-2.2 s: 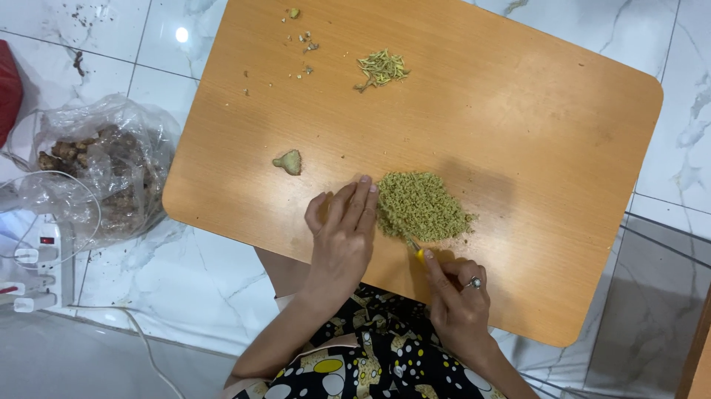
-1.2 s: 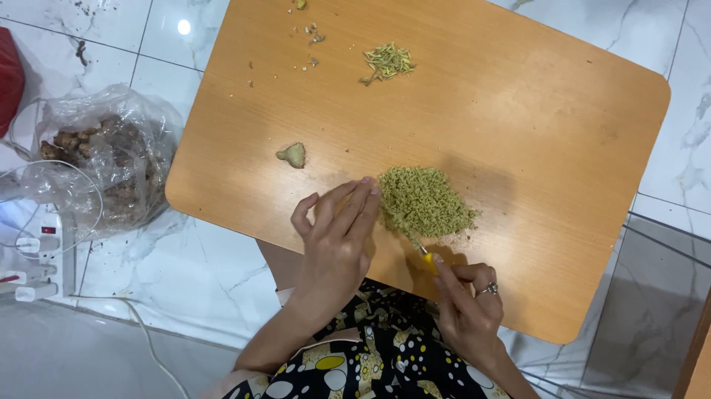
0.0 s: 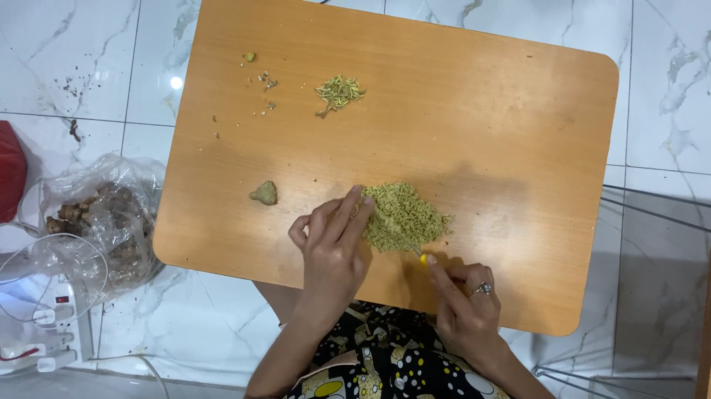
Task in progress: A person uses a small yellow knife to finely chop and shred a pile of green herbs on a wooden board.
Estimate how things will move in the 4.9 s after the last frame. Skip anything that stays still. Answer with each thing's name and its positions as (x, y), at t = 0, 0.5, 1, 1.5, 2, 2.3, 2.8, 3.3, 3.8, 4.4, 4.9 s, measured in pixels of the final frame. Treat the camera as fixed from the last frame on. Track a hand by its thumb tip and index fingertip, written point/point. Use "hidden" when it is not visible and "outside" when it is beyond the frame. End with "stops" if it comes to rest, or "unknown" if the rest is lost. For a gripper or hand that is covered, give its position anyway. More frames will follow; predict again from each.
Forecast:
small yellow-handled knife: (422, 256) (418, 252) (413, 254) (408, 255) (409, 259) (402, 257) (433, 254) (440, 246) (436, 240) (438, 239) (433, 230)
left hand: (354, 234)/(370, 199) (356, 228)/(370, 193) (355, 230)/(364, 193) (353, 225)/(359, 195) (345, 226)/(358, 201) (348, 226)/(350, 199) (352, 238)/(371, 216) (362, 238)/(374, 224) (349, 226)/(363, 226) stops
right hand: (450, 288)/(429, 261) (439, 283)/(422, 255) (437, 284)/(418, 255) (429, 280)/(414, 256) (431, 283)/(417, 262) (428, 284)/(408, 259) (457, 270)/(443, 260) (471, 255)/(444, 245) (468, 247)/(439, 244) (459, 242)/(441, 240) (455, 236)/(436, 237)

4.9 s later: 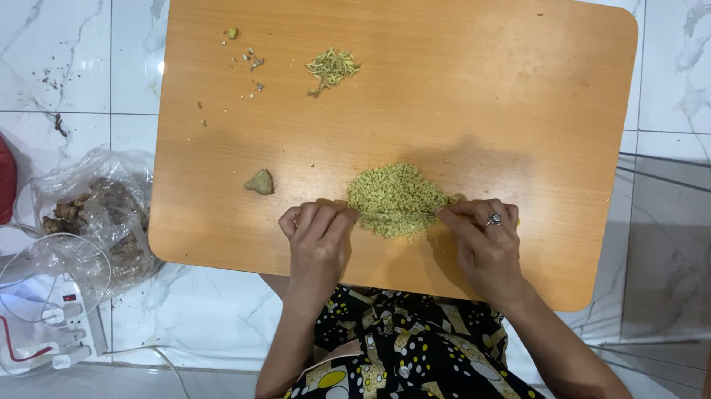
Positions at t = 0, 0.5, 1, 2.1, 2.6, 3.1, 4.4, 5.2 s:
small yellow-handled knife: (435, 213) (446, 211) (452, 212) (457, 197) (471, 199) (471, 199) (436, 188) (436, 189)
left hand: (346, 211)/(359, 216) (352, 207)/(367, 210) (355, 210)/(369, 214) (359, 203)/(372, 191) (360, 215)/(375, 197) (354, 214)/(370, 201) (334, 199)/(350, 198) (335, 209)/(350, 200)
right hand: (460, 215)/(440, 218) (463, 209)/(447, 212) (465, 208)/(448, 209) (472, 200)/(456, 191) (527, 236)/(541, 269) outside (463, 186)/(458, 183) (461, 187)/(453, 179)

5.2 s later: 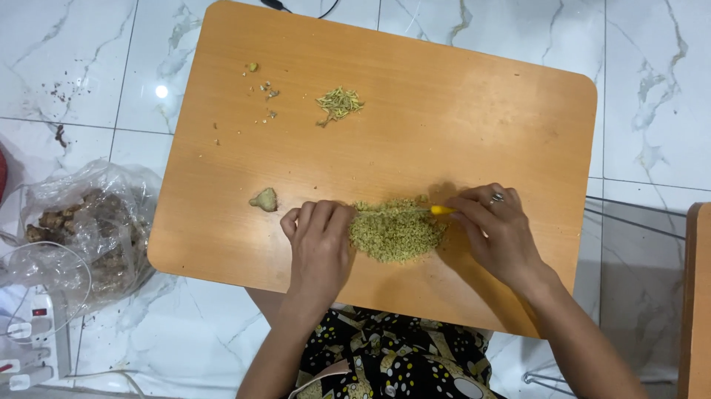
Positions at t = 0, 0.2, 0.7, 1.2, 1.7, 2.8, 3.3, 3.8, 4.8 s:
small yellow-handled knife: (433, 209) (432, 215) (435, 217) (437, 212) (432, 210) (439, 219) stops
left hand: (340, 224)/(356, 216) (340, 228)/(357, 222) (344, 232)/(361, 228) (342, 228)/(362, 220) (339, 226)/(359, 218) (354, 232)/(370, 232) (366, 240)/(369, 230) (360, 239)/(365, 231) (361, 236)/(369, 233)
right hand: (453, 211)/(447, 203) (456, 215)/(446, 213) (468, 215)/(454, 221) (468, 211)/(455, 217) (463, 205)/(449, 215) (473, 214)/(451, 220) (467, 226)/(454, 219) (468, 223)/(455, 215) (453, 226)/(446, 219)

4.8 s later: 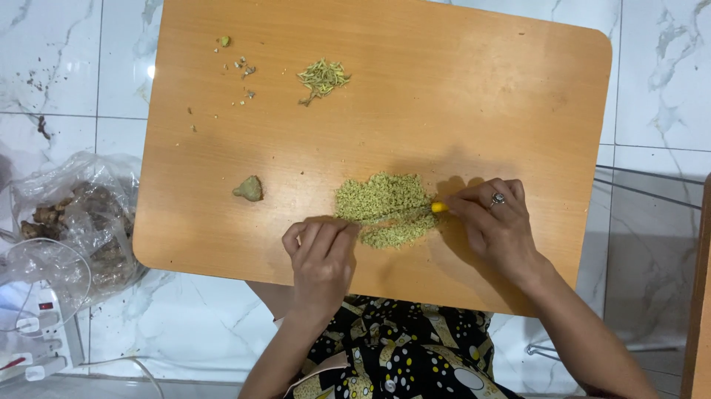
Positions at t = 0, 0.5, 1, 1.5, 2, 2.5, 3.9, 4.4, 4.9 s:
small yellow-handled knife: (433, 207) (441, 220) (445, 222) (445, 217) (443, 224) (450, 229) (447, 230) (449, 237) (447, 244)
left hand: (352, 226)/(358, 223) (359, 240)/(365, 231) (356, 233)/(360, 237) (349, 227)/(359, 238) (355, 233)/(366, 243) (355, 238)/(367, 248) (355, 238)/(363, 253) (367, 238)/(371, 251) (360, 242)/(361, 255)
right hand: (452, 209)/(444, 202) (472, 219)/(455, 216) (469, 217)/(463, 222) (473, 212)/(463, 218) (466, 220)/(458, 226) (478, 225)/(465, 231) (468, 228)/(463, 231) (471, 236)/(465, 238) (472, 242)/(463, 247)

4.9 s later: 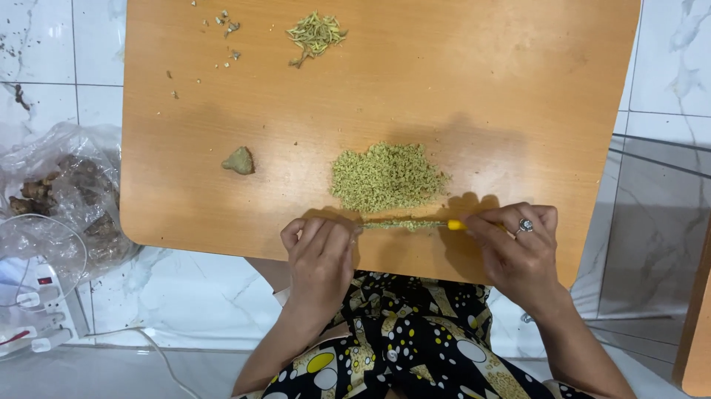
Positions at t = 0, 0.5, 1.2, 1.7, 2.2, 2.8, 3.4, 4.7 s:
small yellow-handled knife: (449, 224) (447, 211) (437, 220) (437, 213) (443, 210) (440, 204) (432, 203) (439, 182)
left hand: (355, 223)/(356, 237) (351, 220)/(351, 233) (342, 223)/(344, 239) (339, 216)/(345, 233) (344, 216)/(354, 227) (341, 213)/(348, 225) (329, 207)/(335, 227) (333, 195)/(347, 203)
right hand: (475, 221)/(466, 226) (467, 207)/(465, 211) (460, 216)/(454, 219) (459, 208)/(454, 210) (472, 205)/(459, 211) (470, 198)/(454, 204) (465, 194)/(444, 202) (466, 176)/(455, 181)

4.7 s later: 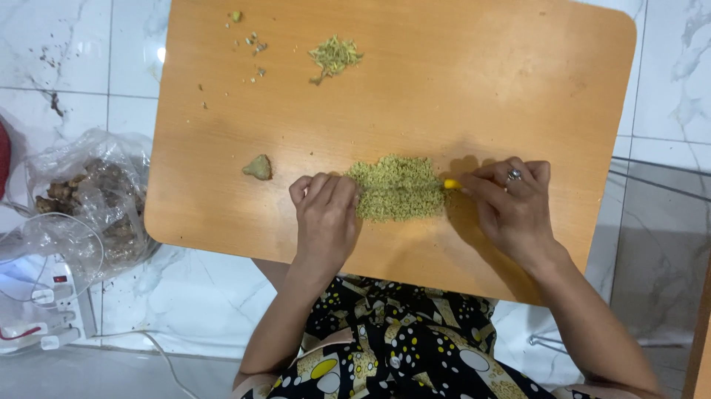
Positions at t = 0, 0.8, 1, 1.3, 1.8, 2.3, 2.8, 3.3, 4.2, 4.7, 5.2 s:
small yellow-handled knife: (446, 184) (441, 169) (437, 167) (435, 167) (442, 172) (494, 189) (505, 214) (478, 218) (425, 224) (406, 229) (404, 229)
pile of finely chopped green herbs: (397, 188) (397, 188) (397, 188) (397, 188) (397, 188) (411, 184) (413, 189) (415, 188) (379, 199) (375, 195) (375, 195)
left hand: (346, 193)/(359, 199) (337, 188)/(348, 192) (337, 186)/(348, 189) (336, 180)/(347, 190) (337, 186)/(351, 192) (389, 171)/(405, 181) (438, 142)/(450, 147) (422, 141)/(436, 141) (340, 166)/(355, 169) (347, 170)/(350, 166) (348, 168)/(353, 167)
right hand: (471, 181)/(460, 185) (473, 164)/(460, 172) (467, 163)/(453, 167) (462, 162)/(452, 168) (468, 169)/(456, 174) (511, 196)/(509, 193) (519, 237)/(518, 215) (487, 237)/(485, 217) (453, 243)/(436, 226) (428, 252)/(414, 229) (422, 249)/(413, 227)

